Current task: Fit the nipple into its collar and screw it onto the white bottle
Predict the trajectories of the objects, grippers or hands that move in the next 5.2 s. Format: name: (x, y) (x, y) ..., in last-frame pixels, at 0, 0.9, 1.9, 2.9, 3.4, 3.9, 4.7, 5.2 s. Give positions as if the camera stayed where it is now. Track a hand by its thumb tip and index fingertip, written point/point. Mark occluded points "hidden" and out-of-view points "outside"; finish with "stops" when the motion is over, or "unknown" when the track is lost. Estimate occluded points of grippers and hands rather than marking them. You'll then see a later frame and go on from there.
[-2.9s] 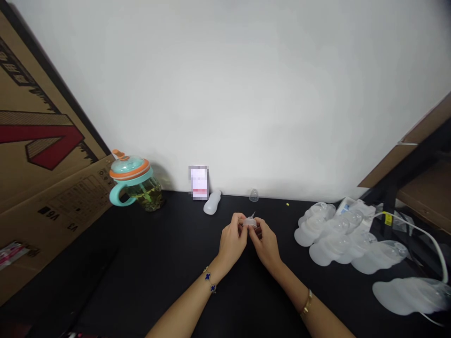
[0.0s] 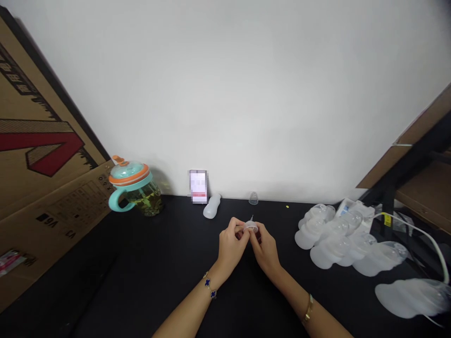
left hand: (248, 228)/(245, 230) (244, 227)/(245, 227) (253, 226)/(248, 219) stops

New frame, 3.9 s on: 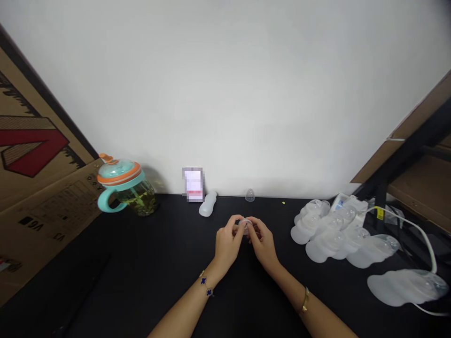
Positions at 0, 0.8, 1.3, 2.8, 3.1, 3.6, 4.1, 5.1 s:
left hand: (245, 222)/(246, 222) (246, 224)/(246, 220) (244, 224)/(245, 219) (241, 218)/(236, 215) (242, 218)/(238, 215) (247, 223)/(240, 217) stops

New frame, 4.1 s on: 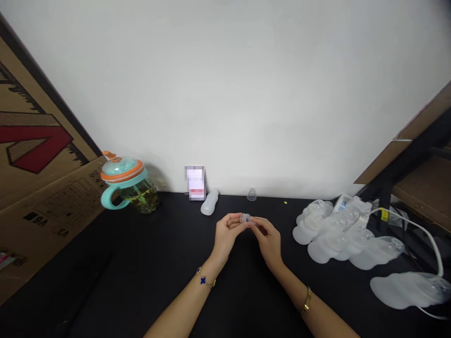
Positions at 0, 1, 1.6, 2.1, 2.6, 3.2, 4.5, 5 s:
right hand: (251, 223)/(249, 220) (252, 223)/(250, 222) (252, 223)/(250, 221) (252, 223)/(250, 222) (252, 222)/(250, 221) (254, 221)/(251, 222) (251, 222)/(248, 223) (255, 218)/(257, 227)

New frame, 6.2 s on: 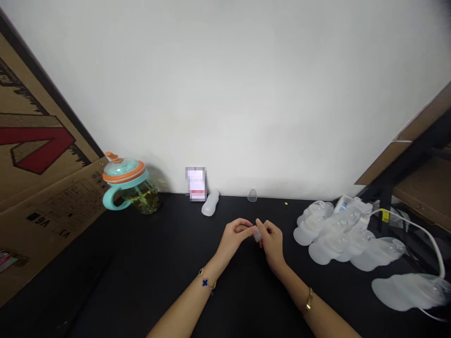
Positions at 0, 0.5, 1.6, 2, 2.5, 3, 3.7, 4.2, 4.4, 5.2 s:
clear nipple with translucent collar: (256, 234) (251, 226) (248, 221) (253, 218) (257, 216) (261, 216) (261, 217) (266, 211) stops
white translucent bottle: (210, 204) (210, 204) (210, 204) (210, 204) (212, 203) (220, 205) (230, 211) (245, 215) (249, 217) (256, 225)
left hand: (257, 227)/(253, 227) (254, 223)/(249, 222) (247, 219)/(243, 215) (222, 208)/(219, 198) (211, 209)/(206, 200) (205, 200)/(206, 199) (217, 200)/(221, 203) (234, 209)/(233, 216) (240, 213)/(237, 219) (251, 225)/(252, 222)
right hand: (256, 219)/(263, 237) (254, 220)/(254, 226) (248, 226)/(249, 214) (253, 220)/(253, 214) (258, 218)/(259, 211) (265, 216)/(261, 210) (262, 217)/(263, 210) (270, 213)/(270, 212) stops

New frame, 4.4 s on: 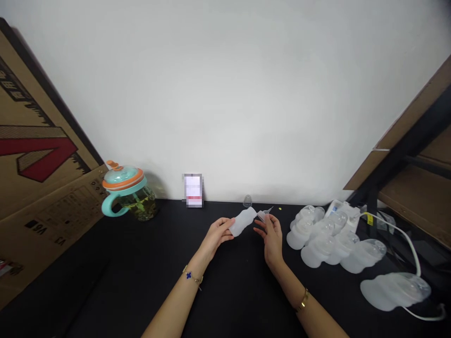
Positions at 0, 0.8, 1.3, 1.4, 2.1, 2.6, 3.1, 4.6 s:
clear nipple with translucent collar: (264, 215) (262, 215) (254, 217) stops
white translucent bottle: (242, 222) (248, 229) (251, 239) (250, 240) (247, 241) (242, 239) (240, 237) (237, 234)
left hand: (235, 218)/(232, 224) (245, 230)/(246, 227) (249, 231)/(250, 232) (249, 230)/(249, 232) (250, 229)/(254, 232) (249, 228)/(250, 227) (248, 227)/(249, 225) (247, 230)/(245, 223)
right hand: (267, 216)/(267, 216) (266, 216)/(265, 216) (257, 220)/(257, 219) (256, 220)/(257, 219) (258, 221)/(255, 219) (257, 220)/(254, 218) (255, 221)/(254, 219) (252, 221)/(251, 220)

